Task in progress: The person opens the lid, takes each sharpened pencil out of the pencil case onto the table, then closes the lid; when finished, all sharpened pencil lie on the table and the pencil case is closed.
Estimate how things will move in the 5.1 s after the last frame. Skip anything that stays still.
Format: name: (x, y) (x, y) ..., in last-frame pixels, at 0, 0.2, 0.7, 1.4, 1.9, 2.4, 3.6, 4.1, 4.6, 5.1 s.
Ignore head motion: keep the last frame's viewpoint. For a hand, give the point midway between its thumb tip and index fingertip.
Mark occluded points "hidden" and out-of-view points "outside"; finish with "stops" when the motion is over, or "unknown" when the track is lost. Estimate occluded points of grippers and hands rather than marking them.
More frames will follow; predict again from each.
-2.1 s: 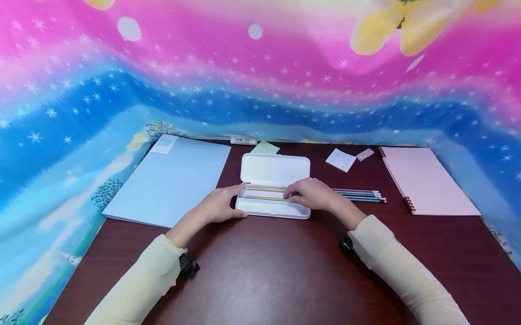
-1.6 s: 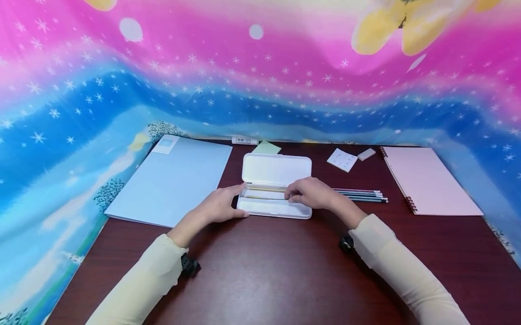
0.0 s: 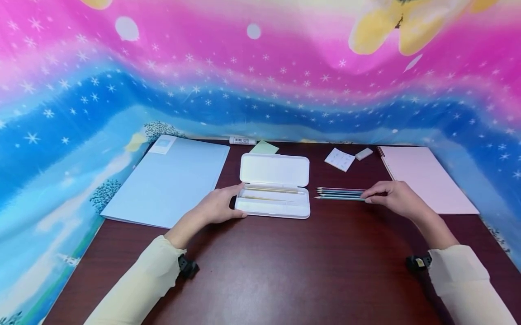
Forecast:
yellow pencil: (271, 199) (271, 199) (271, 199) (271, 199) (271, 199) (271, 199) (285, 189) (321, 188) (348, 194) (357, 205)
right hand: (359, 198) (361, 200) (363, 202) (358, 199) (324, 195) (286, 196) (303, 188) (332, 186) (361, 194) (369, 203)

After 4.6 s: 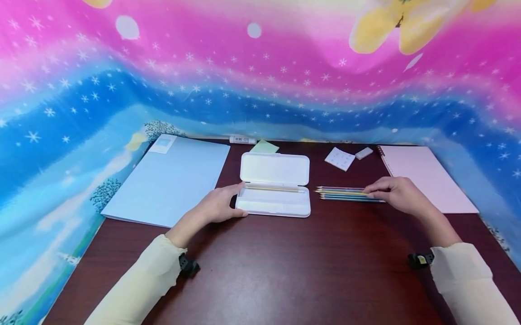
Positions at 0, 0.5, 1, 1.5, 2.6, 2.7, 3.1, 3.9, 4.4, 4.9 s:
yellow pencil: (348, 193) (357, 204) (357, 203) (352, 205) stops
yellow pencil: (273, 189) (273, 189) (273, 189) (273, 189) (273, 194) (274, 195) (274, 197) (304, 187) (336, 191) (351, 198)
right hand: (361, 193) (369, 202) (370, 203) (349, 196) (285, 196) (285, 198) (286, 199) (318, 187) (347, 192) (363, 200)

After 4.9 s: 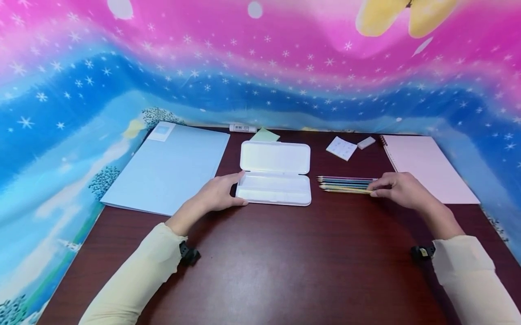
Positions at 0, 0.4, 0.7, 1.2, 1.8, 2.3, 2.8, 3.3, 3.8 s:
white pencil case: (274, 173) (274, 173) (274, 173) (274, 173) (274, 173) (274, 173) (275, 173) (274, 185) (275, 186)
right hand: (364, 192) (366, 195) (367, 195) (365, 194) (366, 196) (351, 178) (306, 146) (299, 179) (292, 188)

